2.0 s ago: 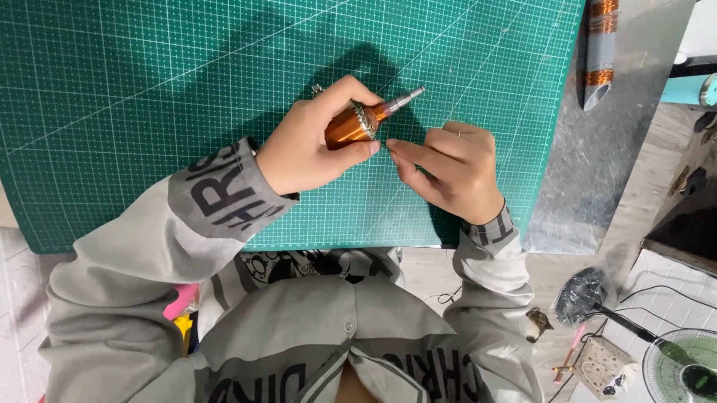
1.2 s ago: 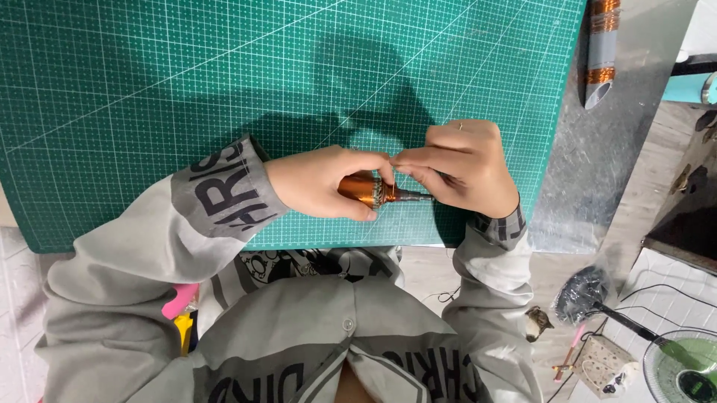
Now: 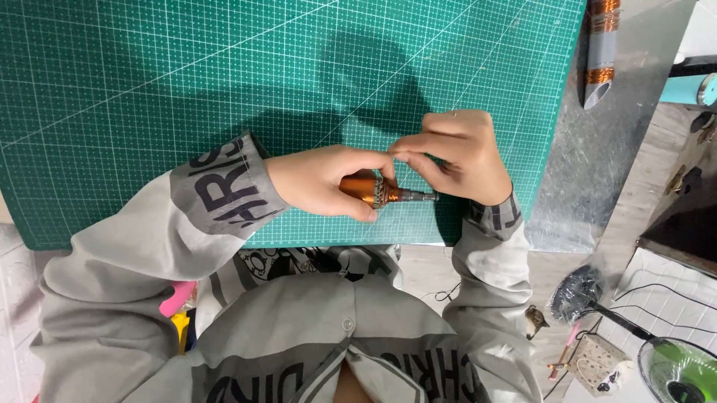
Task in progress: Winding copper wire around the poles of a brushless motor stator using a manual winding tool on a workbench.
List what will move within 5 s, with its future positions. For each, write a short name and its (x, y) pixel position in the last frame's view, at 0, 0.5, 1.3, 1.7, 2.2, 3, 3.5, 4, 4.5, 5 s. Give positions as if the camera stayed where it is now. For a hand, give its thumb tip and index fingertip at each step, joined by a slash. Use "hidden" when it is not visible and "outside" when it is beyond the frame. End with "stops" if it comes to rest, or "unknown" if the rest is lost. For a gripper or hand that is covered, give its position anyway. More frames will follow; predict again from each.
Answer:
copper-wound motor core with steel shaft: (367, 189) (365, 134) (361, 164) (361, 173) (367, 161) (356, 119) (356, 115) (356, 133) (361, 161) (371, 154)
left hand: (371, 213)/(388, 193) (379, 162)/(401, 105) (370, 188)/(379, 168) (367, 194)/(388, 169) (369, 174)/(389, 139) (368, 125)/(376, 98) (365, 122)/(384, 100) (362, 138)/(375, 127) (364, 157)/(377, 160) (369, 150)/(397, 152)
right hand: (398, 146)/(398, 154) (403, 141)/(393, 142) (387, 149)/(391, 152) (401, 146)/(401, 152) (400, 133)/(397, 139) (393, 127)/(393, 122) (391, 122)/(399, 134) (393, 128)/(403, 136) (390, 151)/(395, 147) (399, 139)/(389, 139)

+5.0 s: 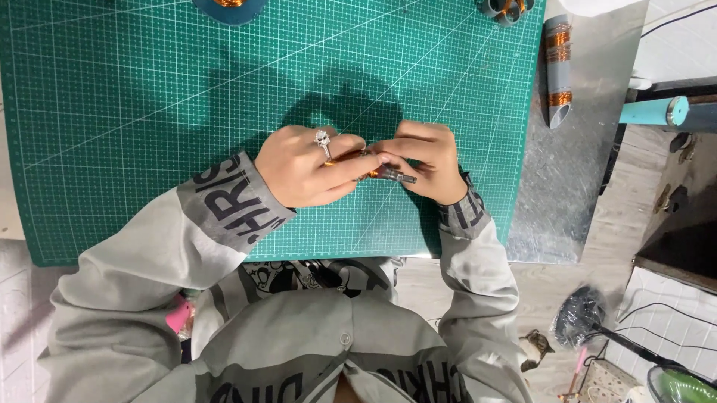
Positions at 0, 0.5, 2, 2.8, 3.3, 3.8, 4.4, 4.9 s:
copper-wound motor core with steel shaft: (354, 166) (344, 142) (309, 98) (338, 135) (339, 139) (339, 146) (333, 150) (336, 154)
left hand: (353, 162)/(377, 163) (354, 146)/(367, 127) (337, 104)/(325, 72) (360, 143)/(362, 114) (350, 145)/(356, 129) (355, 160)/(359, 136) (357, 153)/(366, 135) (352, 166)/(362, 150)
right hand: (379, 152)/(371, 154) (373, 148)/(366, 149) (438, 88)/(439, 78) (378, 139)/(370, 137) (383, 138)/(380, 140) (364, 152)/(377, 161) (371, 164)/(377, 158) (383, 163)/(380, 167)

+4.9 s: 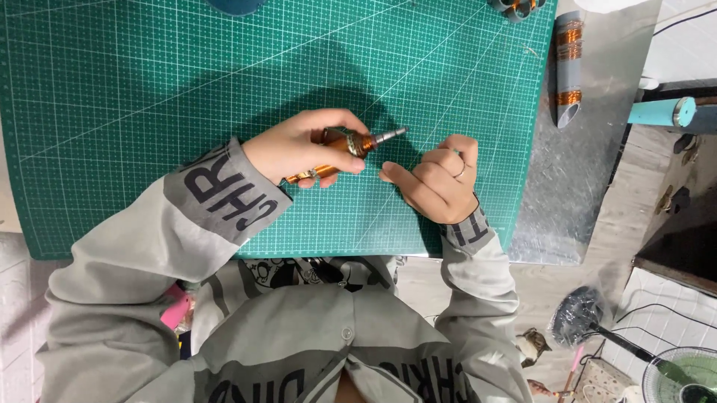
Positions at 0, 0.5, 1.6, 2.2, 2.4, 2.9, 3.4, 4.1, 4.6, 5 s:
copper-wound motor core with steel shaft: (339, 151) (346, 177) (361, 174) (347, 143) (341, 133) (331, 118) (349, 151) (358, 169) (360, 174) (361, 177)
left hand: (356, 164)/(366, 147) (357, 197)/(365, 178) (378, 179)/(377, 163) (374, 151)/(378, 126) (370, 141)/(370, 112) (364, 129)/(355, 96) (371, 164)/(366, 139) (373, 182)/(371, 156) (372, 167)/(366, 176) (358, 164)/(366, 183)
right hand: (388, 161)/(384, 165) (362, 169)/(389, 173) (385, 153)/(392, 156) (380, 145)/(375, 142) (382, 145)/(375, 138) (389, 142)/(379, 133) (386, 155)/(384, 157) (391, 155)/(388, 158) (392, 165)/(390, 169) (395, 169)/(392, 172)

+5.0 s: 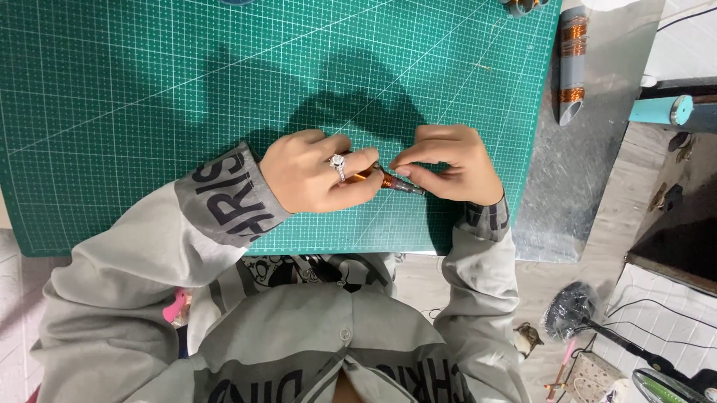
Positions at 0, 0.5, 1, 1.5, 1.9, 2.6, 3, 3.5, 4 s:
copper-wound motor core with steel shaft: (362, 175) (362, 176) (361, 168) (344, 137) (348, 133) (341, 129) (348, 136) (349, 160) (350, 169)
left hand: (359, 161)/(367, 180) (367, 163)/(371, 184) (385, 178)/(381, 180) (377, 151)/(375, 127) (376, 153)/(373, 116) (368, 137)/(370, 102) (364, 143)/(372, 114) (367, 182)/(372, 159) (360, 190)/(367, 163)
right hand: (397, 166)/(393, 170) (394, 167)/(395, 171) (393, 158)/(390, 162) (382, 132)/(374, 133) (385, 127)/(376, 124) (391, 133)/(382, 130) (382, 148)/(372, 147) (380, 152)/(378, 156) (379, 159)/(378, 160)

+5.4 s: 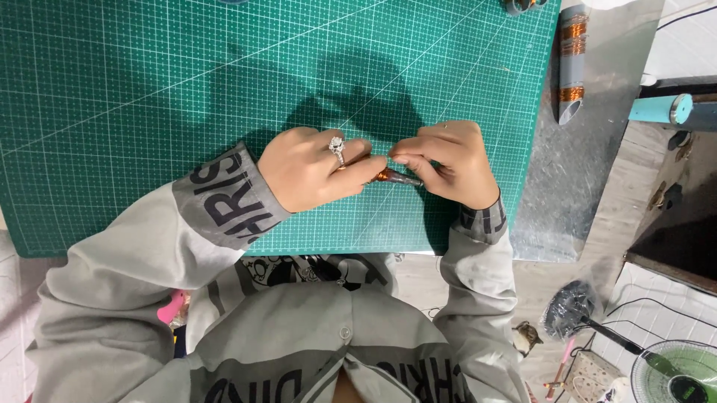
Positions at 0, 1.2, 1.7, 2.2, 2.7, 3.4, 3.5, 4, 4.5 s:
copper-wound motor core with steel shaft: (362, 171) (361, 168) (347, 144) (347, 149) (346, 150) (337, 134) (336, 132) (336, 129) (329, 115)
left hand: (355, 160)/(379, 162) (370, 162)/(385, 154) (366, 153)/(377, 126) (371, 165)/(375, 135) (370, 166)/(374, 136) (364, 148)/(366, 121) (364, 148)/(367, 119) (359, 144)/(360, 117) (358, 129)/(356, 112)
right hand: (397, 149)/(389, 156) (412, 131)/(402, 130) (408, 147)/(399, 150) (402, 138)/(384, 119) (393, 133)/(382, 132) (393, 131)/(391, 127) (400, 124)/(394, 123) (410, 128)/(404, 123) (406, 155)/(408, 167)

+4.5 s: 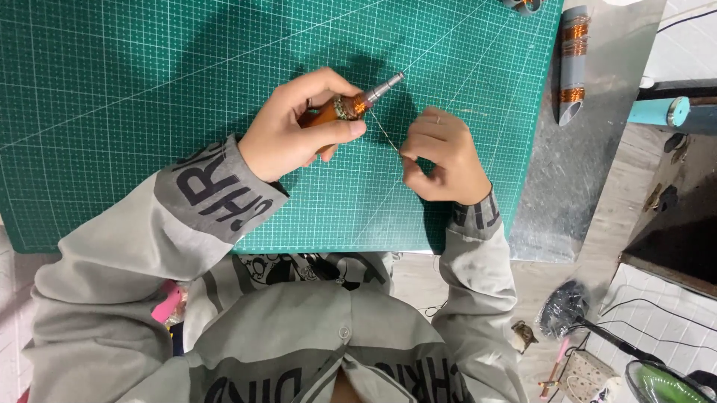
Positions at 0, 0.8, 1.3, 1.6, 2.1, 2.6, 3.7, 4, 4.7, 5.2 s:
copper-wound motor core with steel shaft: (333, 113) (350, 148) (360, 190) (366, 198) (369, 178) (358, 149) (360, 170) (363, 177) (364, 170) (354, 135)
left hand: (361, 127)/(360, 110) (356, 152)/(372, 141) (371, 197)/(381, 182) (374, 207)/(395, 187) (378, 181)/(393, 169) (368, 152)/(380, 138) (367, 173)/(377, 156) (368, 177)/(381, 164) (377, 174)/(396, 158) (364, 137)/(373, 125)
right hand: (409, 154)/(410, 166) (402, 176)/(399, 191) (406, 169)/(407, 183) (409, 159)/(410, 173) (398, 144)/(406, 163) (385, 163)/(380, 168) (391, 159)/(388, 162) (391, 165)/(387, 171) (392, 157)/(387, 158) (385, 143)/(378, 142)

